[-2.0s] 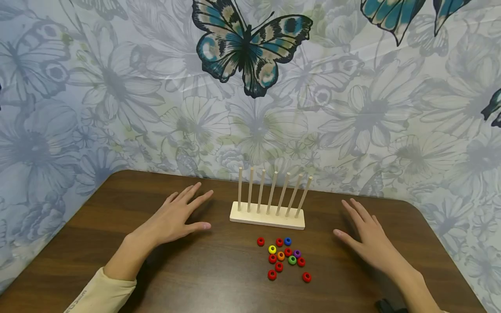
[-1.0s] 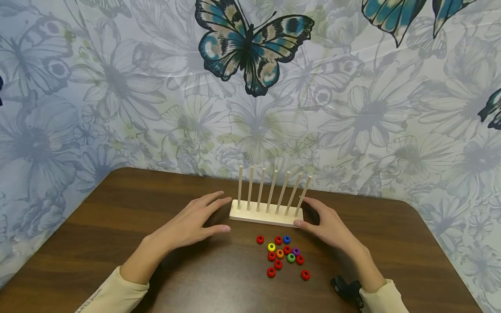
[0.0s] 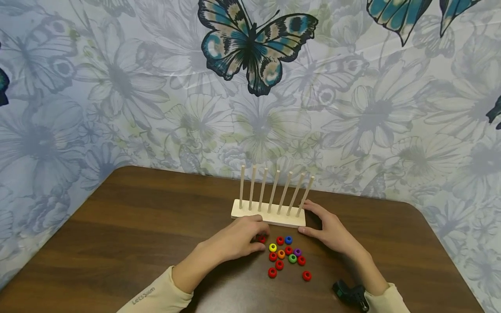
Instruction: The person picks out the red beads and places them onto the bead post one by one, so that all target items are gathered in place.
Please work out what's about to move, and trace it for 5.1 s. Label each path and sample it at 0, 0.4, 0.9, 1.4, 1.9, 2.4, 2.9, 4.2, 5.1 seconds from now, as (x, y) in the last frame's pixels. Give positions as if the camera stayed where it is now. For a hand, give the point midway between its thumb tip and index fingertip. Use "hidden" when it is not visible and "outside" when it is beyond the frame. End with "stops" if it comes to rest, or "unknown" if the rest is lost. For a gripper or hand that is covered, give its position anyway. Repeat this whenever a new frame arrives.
red bead: (261, 240) (265, 241) (264, 242) (264, 241) (266, 226) (261, 189) (257, 165) hidden hidden
left hand: (260, 243) (261, 245) (259, 243) (258, 241) (262, 229) (258, 193) (255, 167) (267, 182) (279, 219)

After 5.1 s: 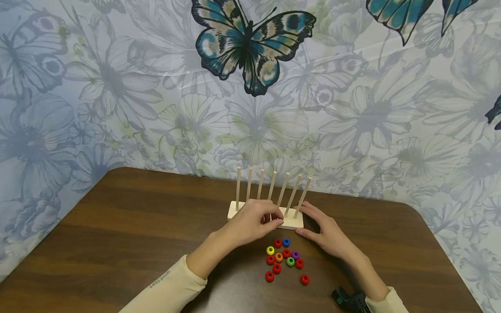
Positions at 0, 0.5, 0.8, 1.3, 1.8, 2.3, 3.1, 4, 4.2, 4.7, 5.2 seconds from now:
red bead: (278, 243) (279, 245) (279, 246) (277, 244) (280, 238) (275, 208) (249, 165) (247, 199) (247, 206) stops
left hand: (276, 222) (276, 242) (274, 247) (272, 247) (277, 240) (273, 212) (247, 166) (251, 167) (252, 165) (264, 184) (282, 223)

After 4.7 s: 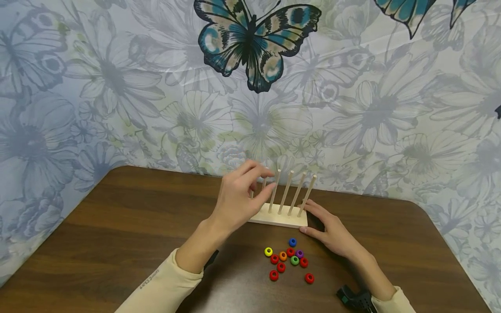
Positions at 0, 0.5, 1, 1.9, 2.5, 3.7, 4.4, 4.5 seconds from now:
red bead: (290, 252) (290, 252) (290, 252) (289, 253) (289, 253) (259, 184) (255, 163) (255, 163)
left hand: (268, 182) (286, 221) (290, 247) (285, 258) (284, 255) (256, 187) (250, 165) (250, 164)

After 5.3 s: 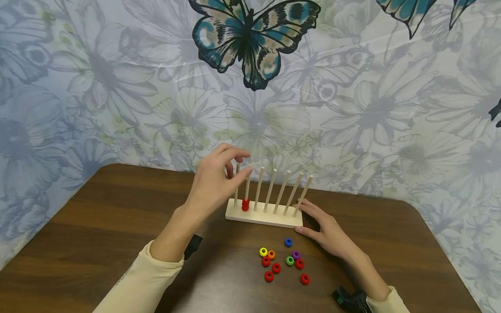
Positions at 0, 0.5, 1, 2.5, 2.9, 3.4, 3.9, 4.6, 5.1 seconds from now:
red bead: (265, 262) (265, 262) (265, 262) (264, 261) (266, 257) (273, 237) (264, 199) (250, 163) (250, 165)
left hand: (245, 164) (246, 189) (256, 226) (258, 265) (261, 260) (267, 240) (261, 201) (247, 165) (246, 167)

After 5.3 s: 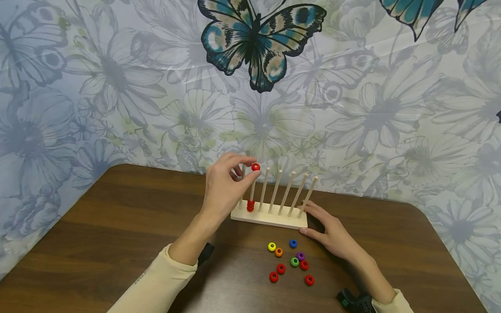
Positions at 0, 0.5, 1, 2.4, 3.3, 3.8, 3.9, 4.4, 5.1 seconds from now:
red bead: (255, 167) (251, 199) stops
red bead: (281, 269) (281, 269) (281, 269) (281, 273) (281, 271) (277, 233) (275, 225) (255, 178) (256, 164)
left hand: (252, 167) (245, 168) (238, 190) (276, 275) (275, 273) (272, 236) (271, 228) (250, 181) (251, 167)

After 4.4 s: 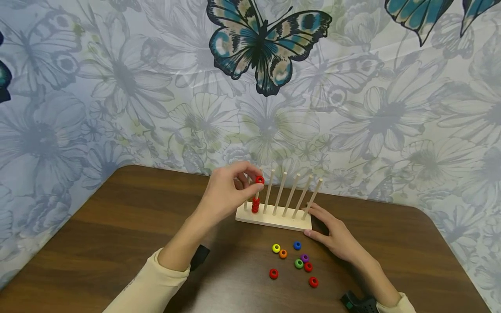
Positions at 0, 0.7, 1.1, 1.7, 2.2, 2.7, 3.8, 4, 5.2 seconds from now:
red bead: (260, 180) (261, 166) (257, 197) stops
red bead: (273, 274) (273, 274) (273, 274) (273, 274) (273, 274) (273, 274) (276, 269) (280, 264) (264, 174)
left hand: (255, 183) (256, 169) (257, 165) (265, 188) (267, 218) (273, 260) (270, 273) (274, 266) (258, 175)

